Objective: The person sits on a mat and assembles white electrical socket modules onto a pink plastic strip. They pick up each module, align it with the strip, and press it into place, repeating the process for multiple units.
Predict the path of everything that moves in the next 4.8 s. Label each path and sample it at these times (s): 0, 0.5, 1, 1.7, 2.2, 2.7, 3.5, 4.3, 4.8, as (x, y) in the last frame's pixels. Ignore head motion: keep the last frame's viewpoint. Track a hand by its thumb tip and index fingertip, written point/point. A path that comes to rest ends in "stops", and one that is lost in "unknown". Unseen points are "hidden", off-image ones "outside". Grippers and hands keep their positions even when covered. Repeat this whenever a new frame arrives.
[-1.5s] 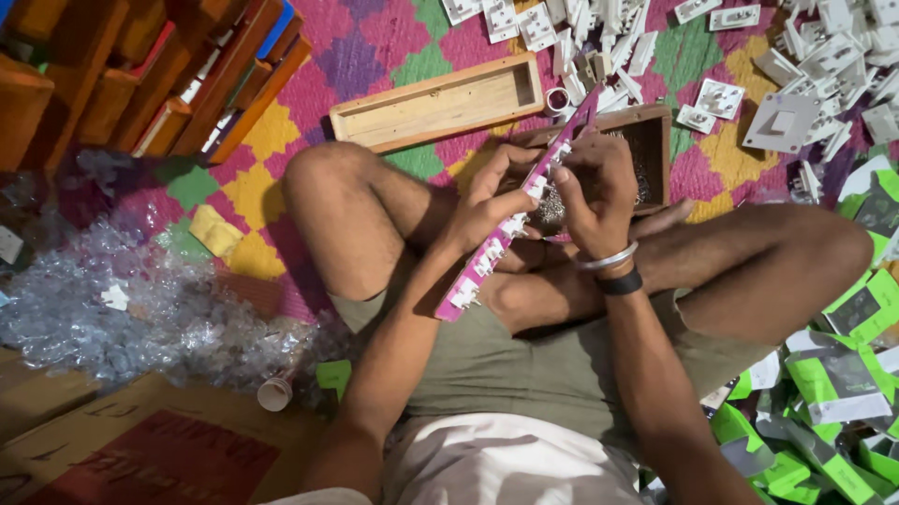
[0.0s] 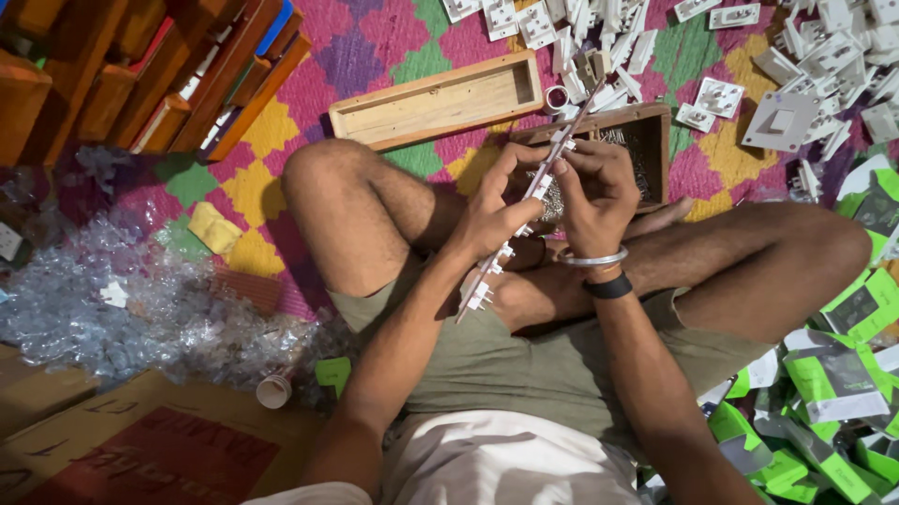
pink plastic strip with white socket modules: (524, 208) (526, 182) (544, 182) (535, 200) (536, 194) (536, 193) (537, 199) stops
left hand: (536, 202)/(545, 157) (529, 186)/(530, 143) (538, 191)/(545, 146) (537, 203)/(551, 159) stops
right hand: (560, 160)/(569, 150) (570, 158)/(576, 150) (582, 165)/(584, 155) (582, 164)/(585, 156) (575, 168)/(577, 157) (572, 168)/(576, 160) (575, 158)/(584, 156) (585, 149)/(600, 156) (574, 159)/(592, 165)

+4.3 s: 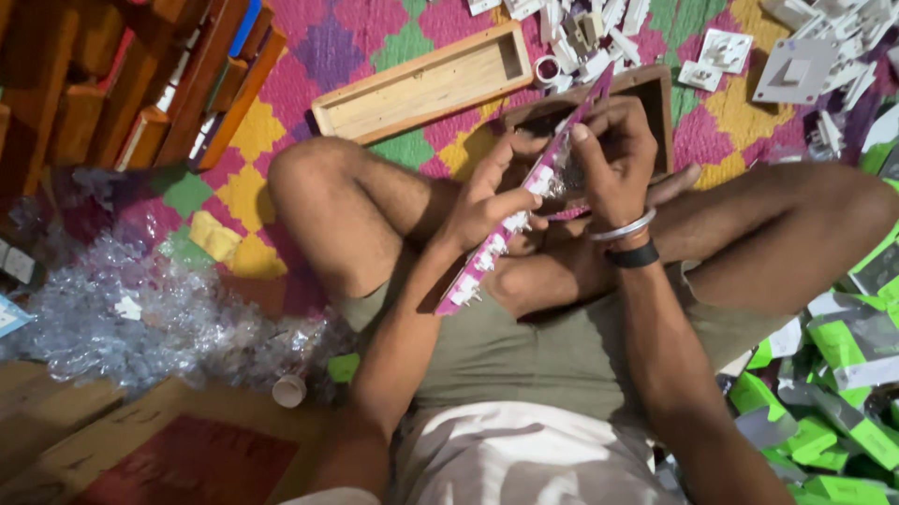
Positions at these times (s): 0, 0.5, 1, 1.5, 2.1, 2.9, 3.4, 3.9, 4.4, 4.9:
pink plastic strip with white socket modules: (530, 192) (527, 194) (530, 192) (529, 193) (534, 196) (535, 196) (534, 194) (528, 196) (478, 170) (496, 166)
left hand: (532, 196)/(543, 146) (532, 189)/(542, 141) (535, 195)/(545, 146) (535, 197)/(541, 149) (543, 197)/(548, 145) (549, 196)/(552, 150) (547, 192)/(548, 147) (542, 190)/(544, 141) (482, 171)/(479, 123) (502, 175)/(502, 124)
right hand: (577, 130)/(594, 136) (566, 143)/(585, 147) (578, 128)/(591, 137) (564, 136)/(581, 146) (575, 131)/(584, 143) (565, 143)/(585, 137) (559, 151)/(582, 141) (569, 160)/(586, 138) (606, 144)/(610, 141) (533, 179)/(533, 170)

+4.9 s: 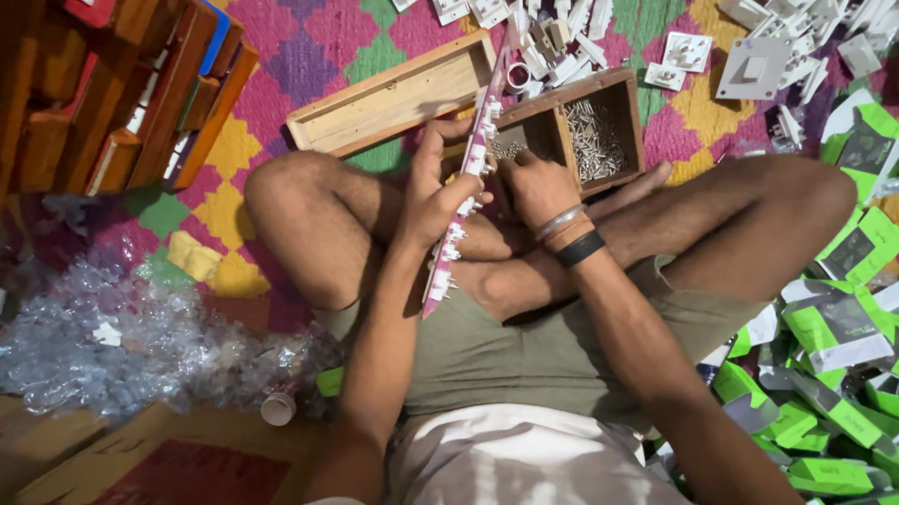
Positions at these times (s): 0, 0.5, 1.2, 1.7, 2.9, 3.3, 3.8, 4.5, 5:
pink plastic strip with white socket modules: (471, 168) (486, 179) (491, 183) (492, 186) (494, 191) (496, 189) (492, 191) (496, 193) (502, 195)
left hand: (477, 177)/(473, 128) (488, 186)/(491, 134) (494, 188)/(500, 140) (493, 191)/(500, 146) (500, 191)/(505, 142) (501, 195)/(506, 146) (499, 193)/(504, 146) (501, 195)/(503, 149) (514, 196)/(512, 149)
right hand: (508, 181)/(507, 173) (546, 139)/(542, 131) (526, 144)/(524, 140) (528, 142)/(533, 134) (535, 146)/(534, 133) (530, 152)/(528, 138) (527, 150)/(530, 141) (519, 151)/(527, 144) (548, 132)/(551, 140)

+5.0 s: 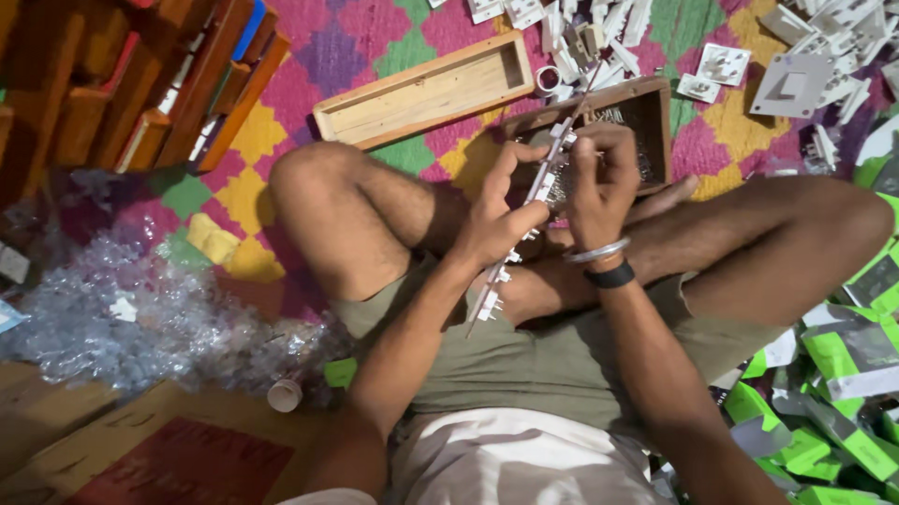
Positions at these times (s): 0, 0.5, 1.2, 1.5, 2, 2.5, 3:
pink plastic strip with white socket modules: (528, 203) (517, 198) (511, 196) (511, 207) (509, 241) (549, 304) (553, 315)
left hand: (540, 205)/(542, 157) (526, 196)/(530, 150) (519, 199)/(521, 149) (520, 213)/(530, 162) (518, 245)/(531, 204) (559, 320)/(575, 278) (563, 335)/(589, 289)
right hand: (581, 142)/(583, 150) (548, 170)/(569, 154) (544, 174)/(564, 152) (554, 163)/(581, 124) (561, 203)/(562, 180) (595, 276)/(578, 254) (576, 200)/(578, 188)

